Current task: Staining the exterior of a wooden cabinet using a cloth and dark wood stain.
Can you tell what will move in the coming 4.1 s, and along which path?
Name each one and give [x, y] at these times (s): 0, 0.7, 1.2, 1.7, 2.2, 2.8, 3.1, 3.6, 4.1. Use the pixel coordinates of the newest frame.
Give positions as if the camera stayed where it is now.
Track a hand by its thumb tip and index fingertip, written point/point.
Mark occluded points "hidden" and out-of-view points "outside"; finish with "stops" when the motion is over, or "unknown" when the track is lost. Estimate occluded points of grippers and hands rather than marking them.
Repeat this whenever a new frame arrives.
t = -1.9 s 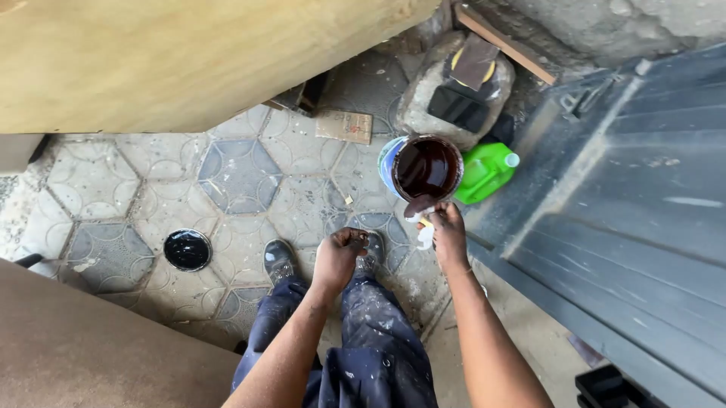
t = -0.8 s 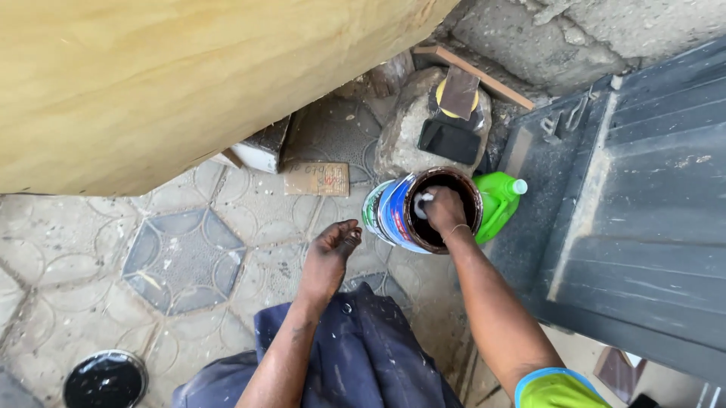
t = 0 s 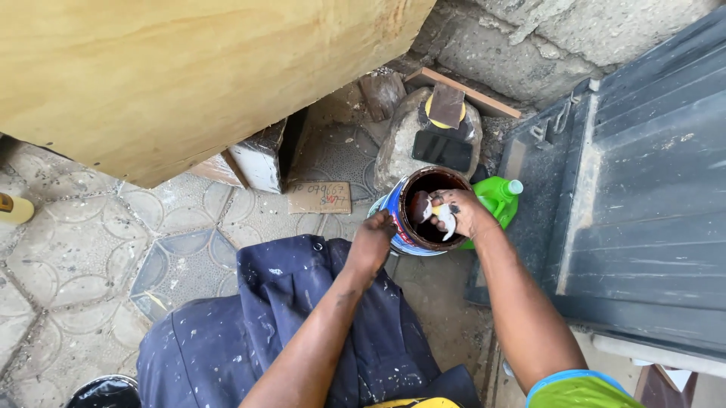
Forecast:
stain-soaked white cloth and yellow sponge pad: [434, 211] [433, 219] [456, 184] outside outside outside outside outside outside
left hand: [392, 231]/[390, 212] [403, 241]/[395, 218] [363, 148]/[340, 107] unknown
right hand: [434, 201]/[433, 198] [424, 204]/[429, 211] [432, 126]/[433, 130] outside outside outside outside outside outside

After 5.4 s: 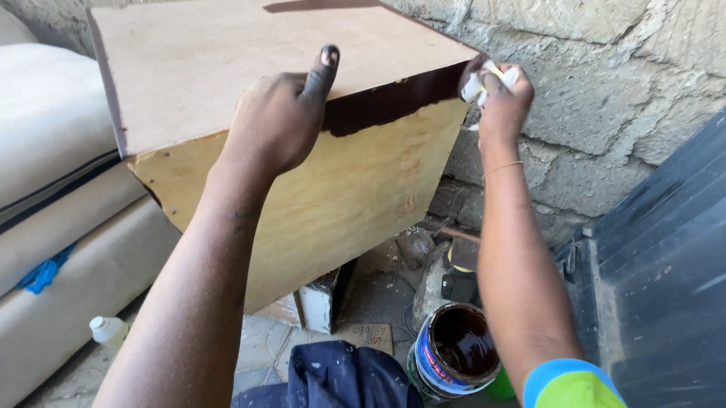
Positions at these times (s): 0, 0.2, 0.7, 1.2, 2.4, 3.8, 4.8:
stain-soaked white cloth and yellow sponge pad: [480, 80] [352, 110] [430, 85] [449, 92] [200, 187] [138, 203] [460, 350]
left hand: [327, 54]/[314, 134] [329, 51]/[318, 46] [303, 33]/[319, 48] [149, 91]/[142, 117] [25, 96]/[163, 119] outside/[71, 132] [415, 332]/[423, 326]
right hand: [491, 76]/[489, 68] [332, 104]/[338, 96] [431, 73]/[440, 74] [449, 89]/[456, 81] [187, 180]/[183, 170] [142, 198]/[119, 201] [460, 342]/[466, 342]

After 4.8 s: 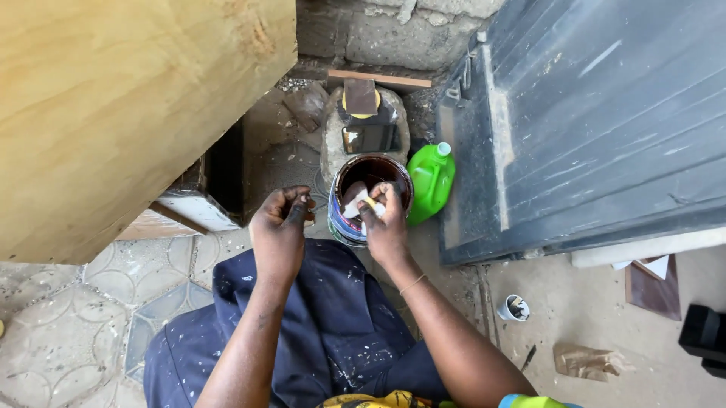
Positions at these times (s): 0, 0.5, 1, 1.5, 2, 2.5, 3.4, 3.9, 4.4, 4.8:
stain-soaked white cloth and yellow sponge pad: [363, 202] [393, 185] [364, 182] [355, 185] [368, 180] [363, 185] [238, 50] outside outside outside
left hand: [302, 200]/[309, 191] [353, 213]/[351, 207] [338, 201]/[343, 199] [329, 203]/[337, 203] [330, 205]/[336, 206] [334, 207]/[342, 209] [118, 138]/[131, 152] [29, 66]/[42, 110] [44, 72]/[58, 114] [52, 73]/[59, 108]
right hand: [361, 194]/[369, 192] [393, 181]/[401, 178] [366, 180]/[364, 171] [361, 182]/[357, 181] [361, 167]/[363, 172] [354, 178]/[360, 179] [260, 11]/[242, 26] outside outside outside

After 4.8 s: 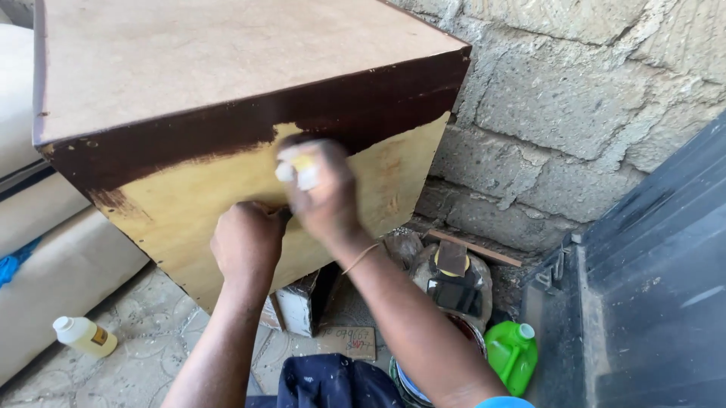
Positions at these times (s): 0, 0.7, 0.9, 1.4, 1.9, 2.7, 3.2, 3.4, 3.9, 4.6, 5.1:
stain-soaked white cloth and yellow sponge pad: [297, 165] [336, 155] [439, 114] [246, 178] [156, 197] [137, 235] [131, 247] [165, 227] [112, 217] [170, 260] [137, 243]
left hand: [279, 214]/[273, 233] [285, 213]/[278, 233] [281, 212]/[276, 232] [277, 203]/[276, 212] [183, 246]/[151, 242] [189, 253]/[154, 250] [185, 265]/[154, 251] [173, 266]/[144, 255] [181, 278]/[154, 257] [168, 300]/[165, 250] [160, 293]/[170, 252]
right hand: [306, 156]/[316, 139] [334, 158]/[333, 146] [441, 106]/[446, 104] [235, 180]/[230, 166] [145, 206]/[155, 189] [116, 239]/[135, 236] [124, 248]/[124, 239] [153, 226]/[148, 220] [90, 218]/[95, 220] [149, 261]/[153, 255] [132, 240]/[135, 247]

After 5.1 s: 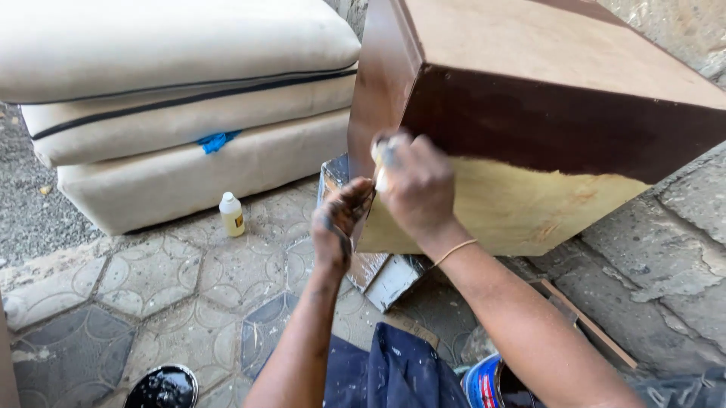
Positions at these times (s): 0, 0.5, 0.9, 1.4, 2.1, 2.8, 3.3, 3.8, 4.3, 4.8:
stain-soaked white cloth and yellow sponge pad: [385, 155] [424, 114] [374, 258] [509, 370] [485, 369] [507, 366] [465, 256] [526, 211] [539, 202] [561, 194]
left hand: [345, 204]/[362, 178] [312, 226]/[325, 220] [315, 244]/[321, 241] [454, 325]/[462, 322] [464, 356]/[471, 351] [470, 363]/[475, 356] [385, 266]/[391, 266] [414, 214]/[412, 224] [426, 208]/[416, 212] [449, 212]/[440, 223]
right hand: [381, 151]/[384, 157] [413, 100]/[414, 96] [372, 267]/[373, 254] [503, 375]/[510, 363] [492, 370]/[490, 367] [510, 350]/[519, 362] [474, 263]/[473, 251] [526, 204]/[530, 210] [533, 195]/[558, 197] [556, 191]/[563, 186]

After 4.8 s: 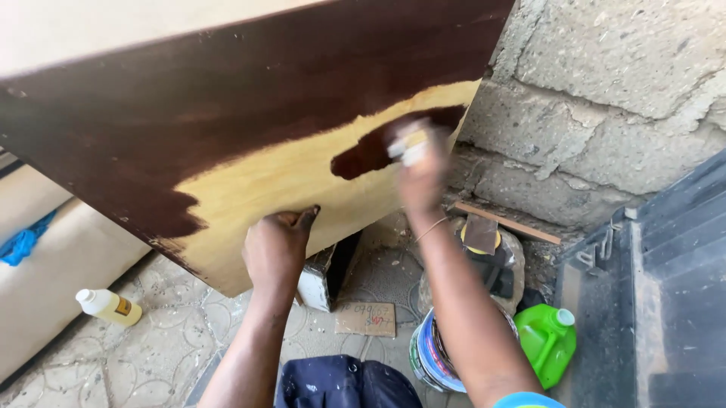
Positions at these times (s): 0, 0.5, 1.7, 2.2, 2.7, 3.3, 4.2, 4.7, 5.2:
stain-soaked white cloth and yellow sponge pad: [411, 142] [381, 135] [296, 315] outside hidden hidden outside [190, 99] [205, 122]
left hand: [310, 217]/[307, 232] [302, 210]/[290, 249] [223, 300]/[242, 320] outside unknown
right hand: [405, 139]/[406, 133] [373, 129]/[381, 123] [290, 314]/[298, 303] outside unknown

